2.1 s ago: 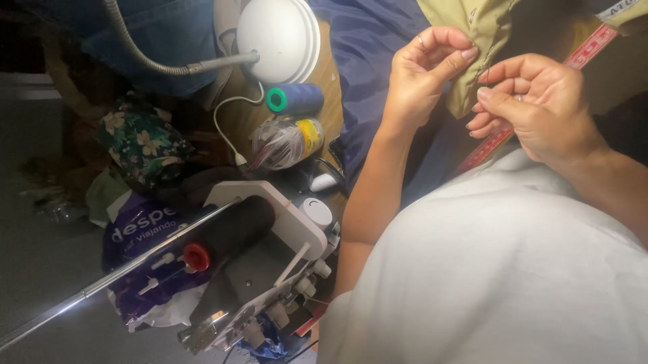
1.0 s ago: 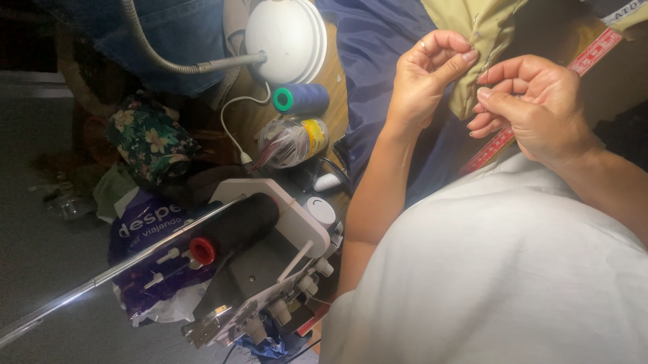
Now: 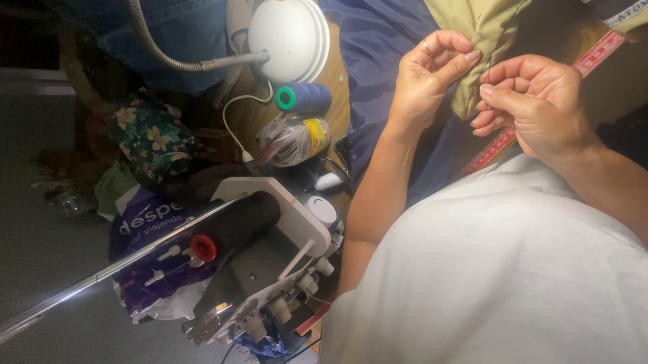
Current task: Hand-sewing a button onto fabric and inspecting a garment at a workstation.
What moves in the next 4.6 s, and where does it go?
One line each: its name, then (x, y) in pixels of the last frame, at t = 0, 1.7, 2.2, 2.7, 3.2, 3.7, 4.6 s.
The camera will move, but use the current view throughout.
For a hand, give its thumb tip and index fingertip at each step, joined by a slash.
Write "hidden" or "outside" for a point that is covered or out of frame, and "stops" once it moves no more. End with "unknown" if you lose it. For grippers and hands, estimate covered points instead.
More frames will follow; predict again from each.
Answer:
sewing needle with thread: (489, 71) (496, 37) (494, 48) (492, 59) (491, 70) stops
left hand: (475, 58)/(467, 50) (474, 58)/(454, 39) (476, 56)/(478, 42) stops
right hand: (482, 88)/(483, 84) (488, 44)/(500, 27) unknown

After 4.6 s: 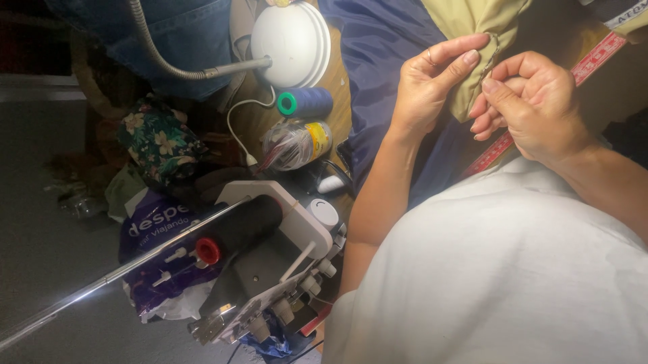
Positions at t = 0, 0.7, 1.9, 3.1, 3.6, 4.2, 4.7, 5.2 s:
khaki jacket with navy lining: (472, 20) (472, 22) (502, 19) (498, 10) (499, 10) (487, 34) stops
sewing needle with thread: (491, 69) (496, 62) hidden hidden hidden (500, 54) (486, 59) (490, 55)
left hand: (476, 57)/(483, 41) (478, 58)/(485, 42) (502, 75)/(472, 30) outside/(473, 9) outside outside/(493, 19) (492, 8)/(490, 20) (495, 10)/(498, 15)

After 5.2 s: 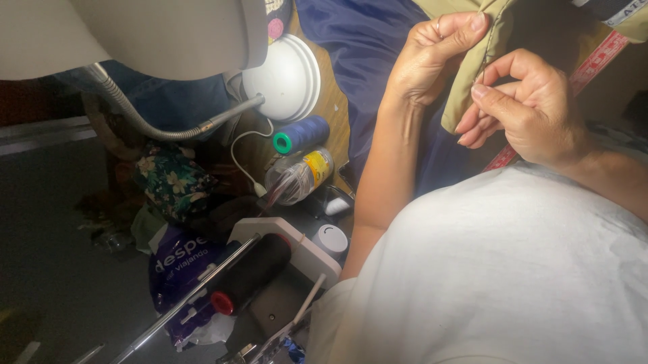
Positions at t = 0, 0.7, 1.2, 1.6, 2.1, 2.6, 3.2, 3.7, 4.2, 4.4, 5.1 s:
khaki jacket with navy lining: (476, 57) (476, 58) (475, 57) (474, 56) (472, 56) (470, 55) (467, 56) (473, 56) (485, 53) (485, 50) (480, 44)
sewing needle with thread: (483, 74) (484, 72) (482, 70) (480, 71) (480, 71) (480, 66) (476, 60) (485, 31) (488, 39) (489, 43) (492, 55)
left hand: (482, 27)/(486, 31) (483, 26)/(488, 28) (483, 26)/(486, 30) (482, 26)/(487, 27) (480, 25)/(483, 29) (478, 25)/(482, 28) (475, 27)/(479, 25) (476, 34)/(478, 35) (484, 27)/(487, 28) (482, 27)/(485, 28) (478, 19)/(480, 16)
right hand: (475, 87)/(481, 87) (475, 86)/(484, 84) (475, 81)/(487, 84) (475, 82)/(486, 85) (475, 82)/(484, 82) (474, 79)/(484, 79) (462, 80)/(484, 68) (469, 68)/(494, 28) (472, 57)/(488, 37) (485, 32)/(472, 47) (483, 71)/(488, 66)

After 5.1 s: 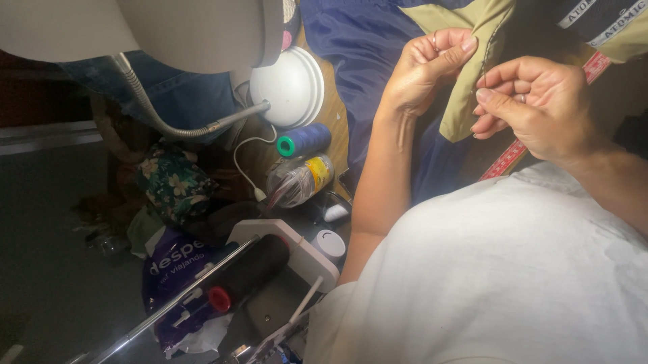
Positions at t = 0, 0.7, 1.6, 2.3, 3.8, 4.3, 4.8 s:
sewing needle with thread: (484, 77) (482, 76) (484, 73) (483, 71) (481, 66) (487, 53) hidden
right hand: (476, 91)/(480, 86) (472, 90)/(479, 91) (474, 86)/(479, 91) (474, 84)/(479, 87) (472, 79)/(481, 77) (468, 75)/(505, 41) unknown

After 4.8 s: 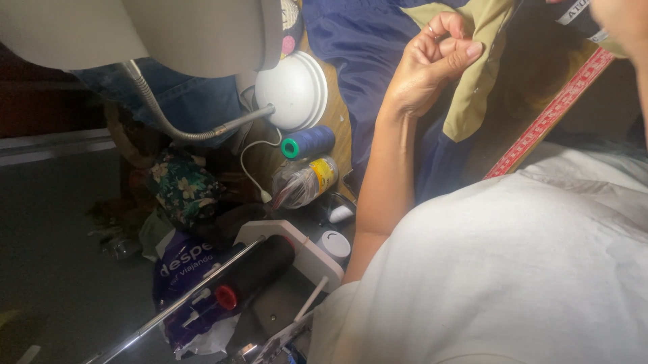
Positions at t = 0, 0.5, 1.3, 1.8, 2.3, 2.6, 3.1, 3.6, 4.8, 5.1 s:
khaki jacket with navy lining: (481, 69) (475, 70) (471, 73) (471, 73) (472, 73) (470, 74) stops
sewing needle with thread: hidden hidden (484, 74) (486, 69) (487, 68) (486, 69) (486, 67) (486, 66) (478, 71) (482, 38)
left hand: (477, 49)/(460, 39) (477, 49)/(476, 39) (476, 47)/(479, 52) (476, 46)/(477, 54) stops

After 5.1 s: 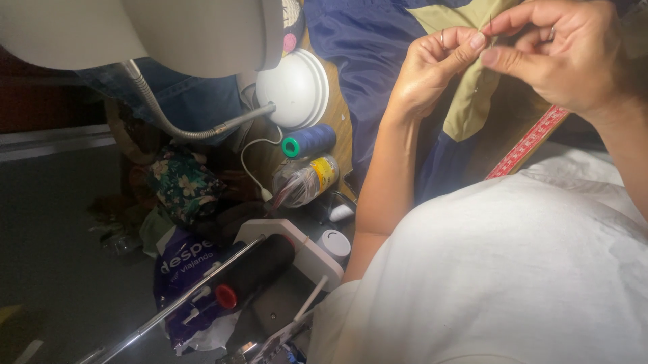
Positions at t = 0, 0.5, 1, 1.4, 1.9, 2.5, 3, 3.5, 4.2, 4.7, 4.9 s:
sewing needle with thread: (491, 28) (491, 43) (491, 58) (492, 69) (489, 67) (490, 62) (490, 58) (493, 47) (493, 61) (494, 69) (494, 73)

